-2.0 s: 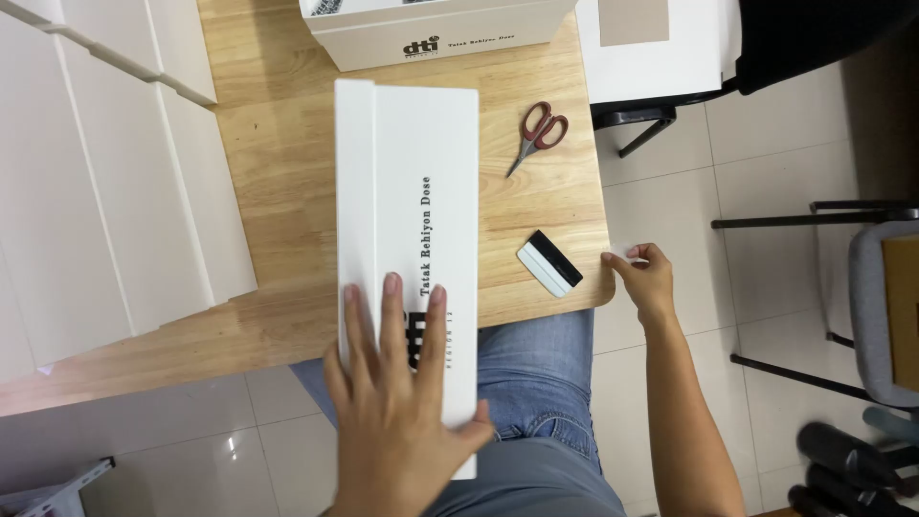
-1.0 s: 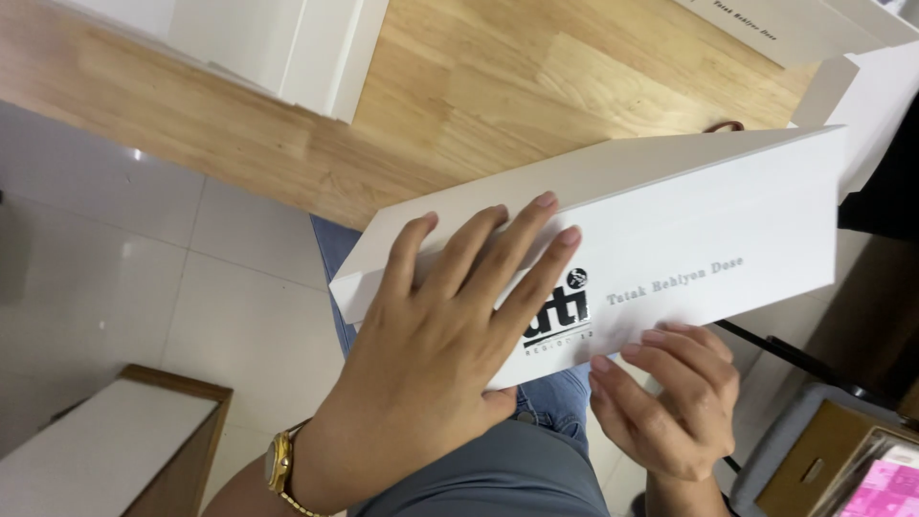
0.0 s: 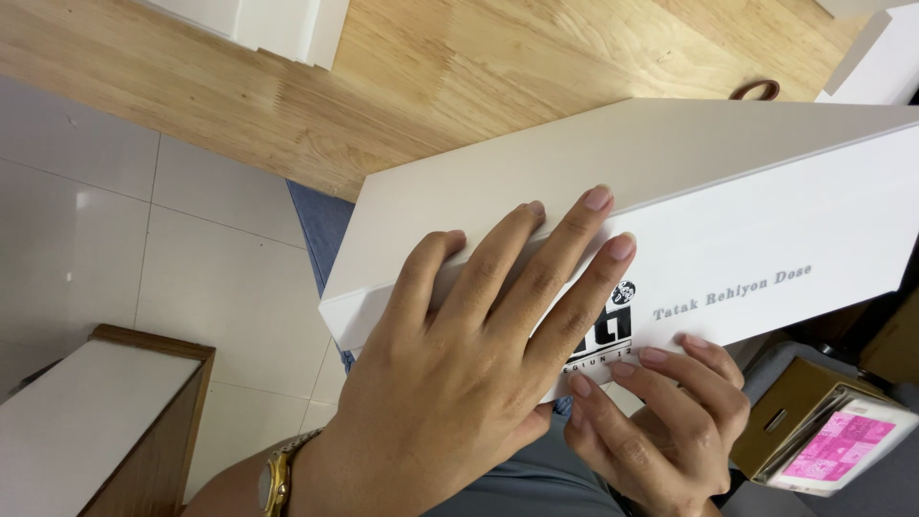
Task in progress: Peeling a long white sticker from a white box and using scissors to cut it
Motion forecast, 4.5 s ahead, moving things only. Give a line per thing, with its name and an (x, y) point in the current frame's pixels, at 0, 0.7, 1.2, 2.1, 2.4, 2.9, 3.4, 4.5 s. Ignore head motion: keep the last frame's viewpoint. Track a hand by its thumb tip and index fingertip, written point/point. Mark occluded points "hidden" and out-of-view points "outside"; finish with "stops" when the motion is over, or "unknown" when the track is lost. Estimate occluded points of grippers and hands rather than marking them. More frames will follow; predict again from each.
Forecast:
left hand: (587, 344)/(627, 233) (569, 360)/(613, 233) (569, 347)/(603, 218) (569, 350)/(606, 222) (568, 354)/(605, 221) (594, 351)/(593, 204) (582, 343)/(640, 206) (589, 319)/(646, 206)
right hand: (574, 391)/(580, 390) (590, 402)/(592, 376) (587, 405)/(586, 378) (583, 402)/(580, 377) (586, 415)/(575, 392) (619, 429)/(615, 404) (605, 356)/(620, 370) (619, 341)/(601, 362)

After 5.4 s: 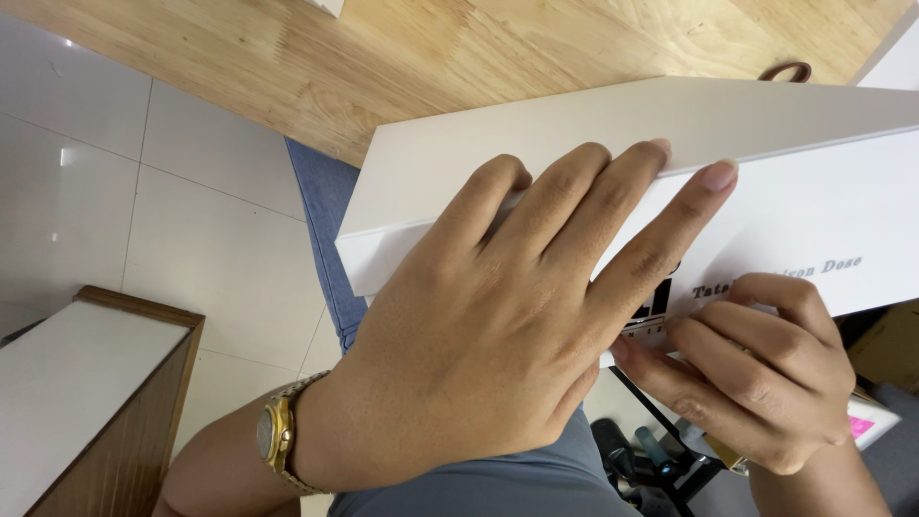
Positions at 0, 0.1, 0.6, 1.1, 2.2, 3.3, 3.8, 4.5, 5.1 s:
white box with dti logo: (661, 215) (660, 216) (660, 215) (661, 216) (671, 218) (767, 261) (774, 271) (787, 285) (728, 275)
left hand: (618, 297)/(726, 167) (616, 295)/(726, 166) (618, 297)/(726, 167) (622, 293)/(722, 168) (616, 292)/(729, 169) (689, 324)/(747, 143) (604, 321)/(744, 176) (623, 305)/(751, 150) (588, 390)/(728, 309)
right hand: (654, 328)/(627, 347) (647, 331)/(632, 347) (647, 327)/(623, 346) (652, 332)/(627, 348) (616, 399)/(613, 353) (689, 430)/(684, 387) (698, 419)/(690, 376) (619, 399)/(634, 353) (755, 339)/(825, 291)

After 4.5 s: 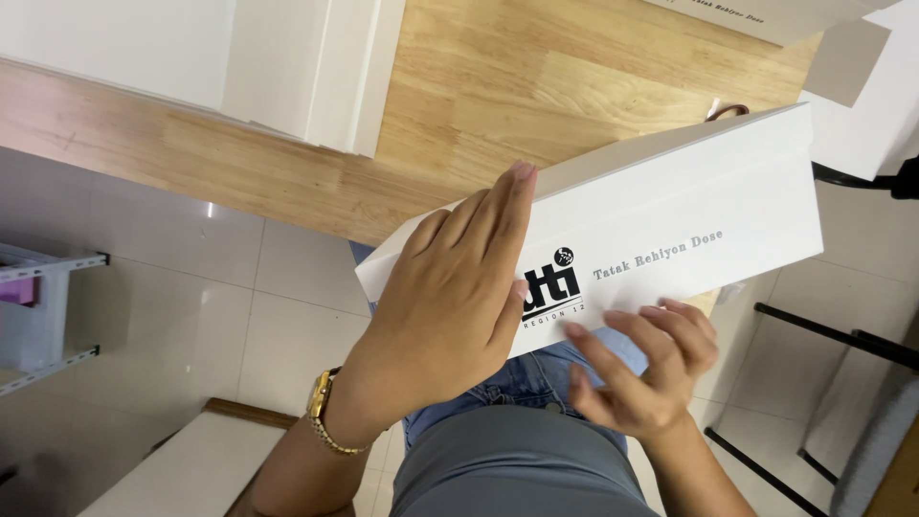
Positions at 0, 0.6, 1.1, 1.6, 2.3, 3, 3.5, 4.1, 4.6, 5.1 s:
white box with dti logo: (596, 241) (601, 254) (603, 249) (598, 242) (615, 246) (631, 246) (624, 247) (625, 247) (608, 244) (582, 235)
left hand: (517, 277)/(532, 174) (547, 364)/(588, 269) (489, 396)/(507, 343) (506, 363)/(473, 203) (528, 356)/(491, 207) (546, 360)/(496, 229) (547, 366)/(490, 246) (549, 363)/(492, 249) (527, 358)/(490, 230) (595, 332)/(546, 205)
right hand: (569, 365)/(575, 330) (672, 307)/(704, 258) (546, 356)/(594, 288) (681, 294)/(742, 220) (695, 286)/(750, 215) (563, 397)/(587, 303) (570, 425)/(559, 355) (612, 386)/(630, 334) (619, 338)/(635, 323) (619, 273)/(627, 279)

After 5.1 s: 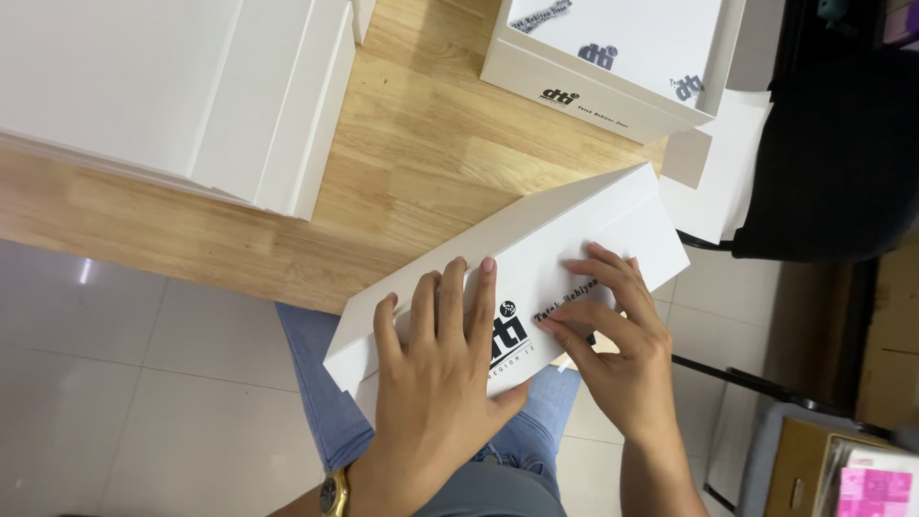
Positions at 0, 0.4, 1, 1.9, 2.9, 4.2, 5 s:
right hand: (546, 319)/(553, 323) (542, 307)/(550, 314) (544, 308)/(549, 314) (546, 309)/(545, 313) (559, 309)/(556, 306) (551, 307)/(547, 314) (582, 299)/(576, 300)

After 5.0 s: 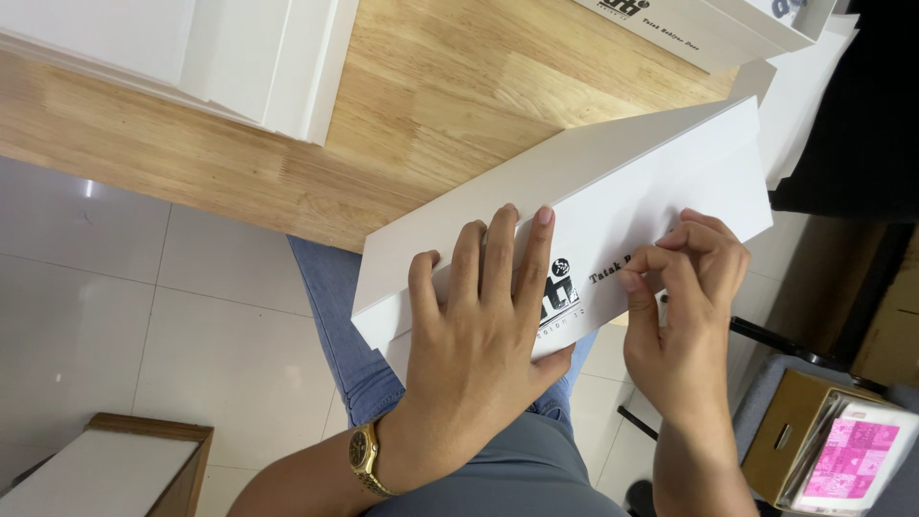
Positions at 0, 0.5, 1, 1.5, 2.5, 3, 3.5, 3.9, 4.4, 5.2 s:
right hand: (641, 265)/(634, 266) (607, 276)/(603, 281) (615, 275)/(605, 277) (616, 272)/(605, 274) (616, 280)/(622, 270) (618, 275)/(610, 281) (620, 274)/(612, 276) (626, 271)/(616, 274) (631, 271)/(624, 274) (582, 285)/(615, 272)

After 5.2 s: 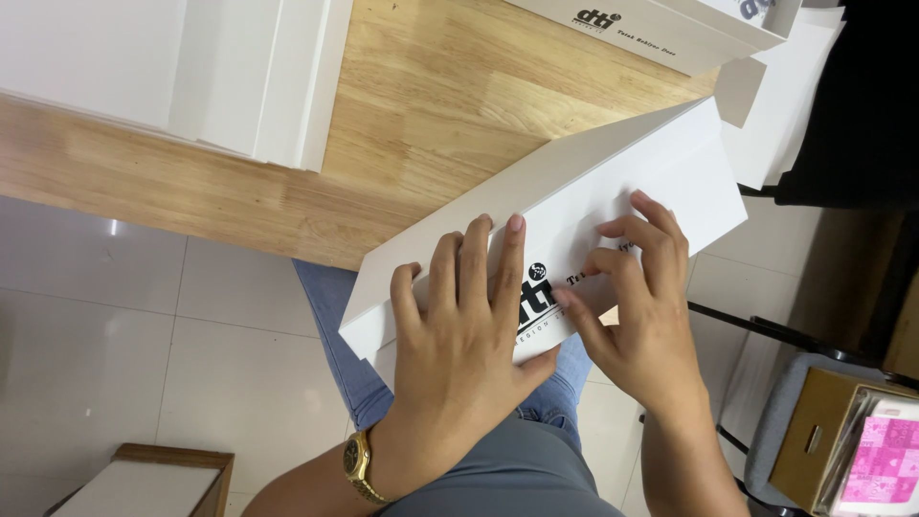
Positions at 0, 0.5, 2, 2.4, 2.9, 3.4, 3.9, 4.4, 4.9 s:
white box with dti logo: (550, 244) (554, 234) (564, 243) (570, 243) (570, 242) (570, 242) (570, 240) (569, 241) (562, 238)
left hand: (551, 341)/(512, 217) (550, 329)/(513, 212) (549, 324)/(514, 214) (554, 319)/(518, 214) (548, 317)/(520, 215) (556, 322)/(518, 214) (551, 319)/(521, 213) (545, 326)/(518, 214) (549, 326)/(518, 214)
right hand: (560, 285)/(589, 271) (600, 255)/(603, 266) (594, 286)/(609, 262) (593, 269)/(597, 277) (593, 268)/(595, 270) (597, 273)/(598, 276) (591, 277)/(596, 276) (564, 287)/(598, 272) (601, 255)/(610, 264)

